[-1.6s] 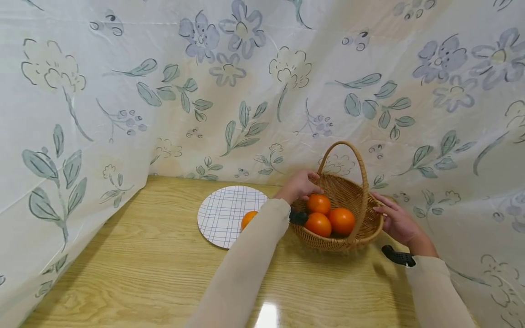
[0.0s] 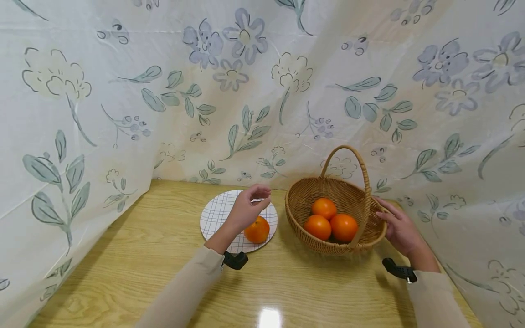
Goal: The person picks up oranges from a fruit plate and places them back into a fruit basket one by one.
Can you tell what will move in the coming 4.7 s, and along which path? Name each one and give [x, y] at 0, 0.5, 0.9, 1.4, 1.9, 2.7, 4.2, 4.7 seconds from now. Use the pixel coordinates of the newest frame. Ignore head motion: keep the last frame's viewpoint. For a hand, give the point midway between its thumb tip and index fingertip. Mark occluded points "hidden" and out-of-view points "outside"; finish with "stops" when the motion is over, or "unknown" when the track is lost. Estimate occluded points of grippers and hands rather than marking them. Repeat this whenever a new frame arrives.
orange: [257, 230] [257, 230] [257, 230] [256, 227] [255, 231] [254, 231] [268, 199] [274, 192]
left hand: [273, 195] [262, 206] [262, 221] [264, 227] [261, 230] [260, 231] [272, 197] [279, 189]

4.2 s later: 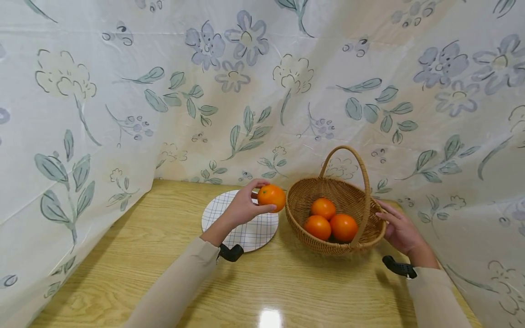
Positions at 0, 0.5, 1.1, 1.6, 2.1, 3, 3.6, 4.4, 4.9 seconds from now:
orange: [272, 198] [277, 191] [291, 185] [303, 180] [320, 180] [331, 186] [335, 191] [348, 211] [348, 211]
left hand: [275, 196] [282, 188] [295, 181] [308, 174] [324, 174] [336, 182] [341, 188] [336, 187] [323, 186]

